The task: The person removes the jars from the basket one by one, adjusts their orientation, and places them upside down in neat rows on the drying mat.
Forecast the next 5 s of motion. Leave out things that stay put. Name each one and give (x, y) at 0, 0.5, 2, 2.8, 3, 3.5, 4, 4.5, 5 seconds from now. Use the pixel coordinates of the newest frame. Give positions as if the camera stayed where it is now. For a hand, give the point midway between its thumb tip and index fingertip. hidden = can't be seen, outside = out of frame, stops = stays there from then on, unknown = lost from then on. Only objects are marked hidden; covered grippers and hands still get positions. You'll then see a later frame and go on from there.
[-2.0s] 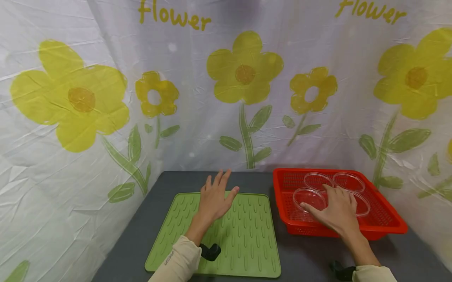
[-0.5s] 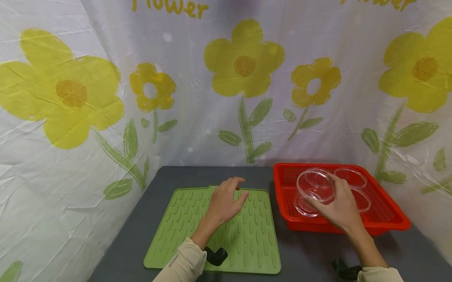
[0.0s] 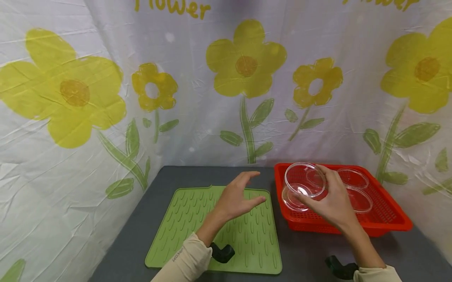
clear plastic jar: (302, 186) (277, 191) (256, 191) (256, 195) (256, 198) (256, 203) (257, 202) (259, 197) (259, 195)
left hand: (259, 185) (268, 189) (244, 184) (246, 187) (250, 191) (251, 197) (249, 197) (243, 195) (243, 193)
right hand: (299, 180) (273, 189) (260, 193) (257, 198) (256, 200) (256, 203) (257, 202) (267, 190) (268, 187)

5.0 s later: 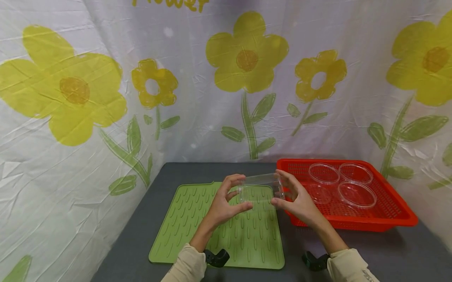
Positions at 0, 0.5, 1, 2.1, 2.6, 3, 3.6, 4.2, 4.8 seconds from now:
clear plastic jar: (261, 191) (259, 193) (258, 194) (247, 191) (242, 190) (238, 185) (220, 184) (199, 187) (194, 191)
left hand: (245, 189) (249, 193) (252, 195) (237, 190) (232, 190) (212, 195) (187, 213) (187, 217) (187, 218)
right hand: (270, 184) (260, 187) (251, 190) (247, 184) (241, 183) (237, 177) (219, 175) (197, 176) (192, 180)

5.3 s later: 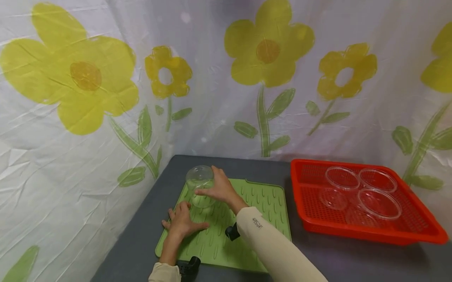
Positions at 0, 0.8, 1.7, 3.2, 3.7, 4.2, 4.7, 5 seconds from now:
right hand: (200, 178) (220, 166) (297, 160) (384, 199) (380, 203) (379, 203) (379, 201) (379, 198)

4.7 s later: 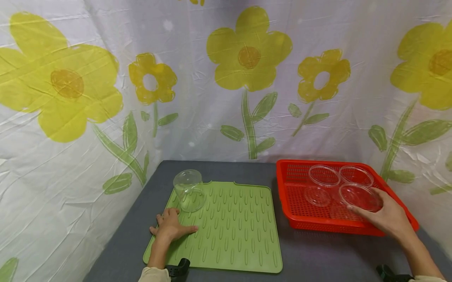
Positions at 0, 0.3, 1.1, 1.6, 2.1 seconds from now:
clear plastic jar: (355, 204) (355, 201) (349, 192) (327, 182) (299, 176)
left hand: (184, 218) (185, 218) (174, 187) (213, 176) (247, 176)
right hand: (357, 196) (357, 193) (349, 185) (328, 174) (298, 168)

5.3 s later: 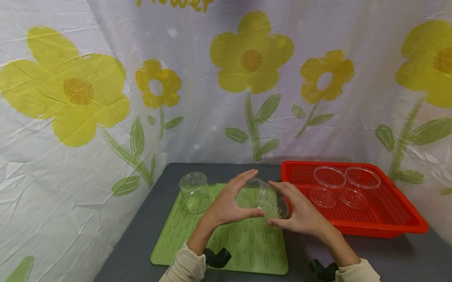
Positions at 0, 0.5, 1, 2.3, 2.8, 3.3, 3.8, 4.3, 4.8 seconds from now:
clear plastic jar: (263, 201) (262, 202) (261, 200) (260, 196) (259, 197) (261, 202) (261, 202) (257, 195) (255, 194)
left hand: (256, 191) (258, 195) (251, 193) (237, 189) (244, 195) (252, 204) (252, 202) (246, 197) (244, 197)
right hand: (262, 201) (262, 203) (265, 200) (268, 193) (264, 195) (257, 199) (257, 198) (259, 190) (256, 189)

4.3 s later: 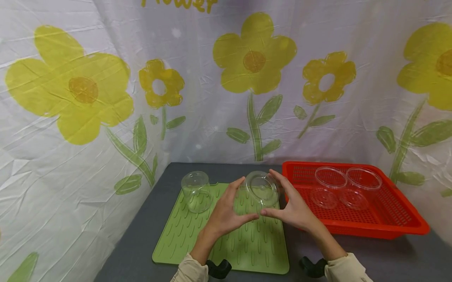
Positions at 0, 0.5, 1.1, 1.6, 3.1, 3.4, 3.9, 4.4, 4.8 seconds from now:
clear plastic jar: (259, 194) (256, 194) (252, 192) (248, 192) (231, 191) (228, 192) stops
left hand: (247, 197) (246, 196) (225, 191) (174, 198) (178, 216) unknown
right hand: (261, 189) (258, 188) (253, 185) (248, 184) (230, 181) (227, 182) (224, 183) (225, 183) (229, 182)

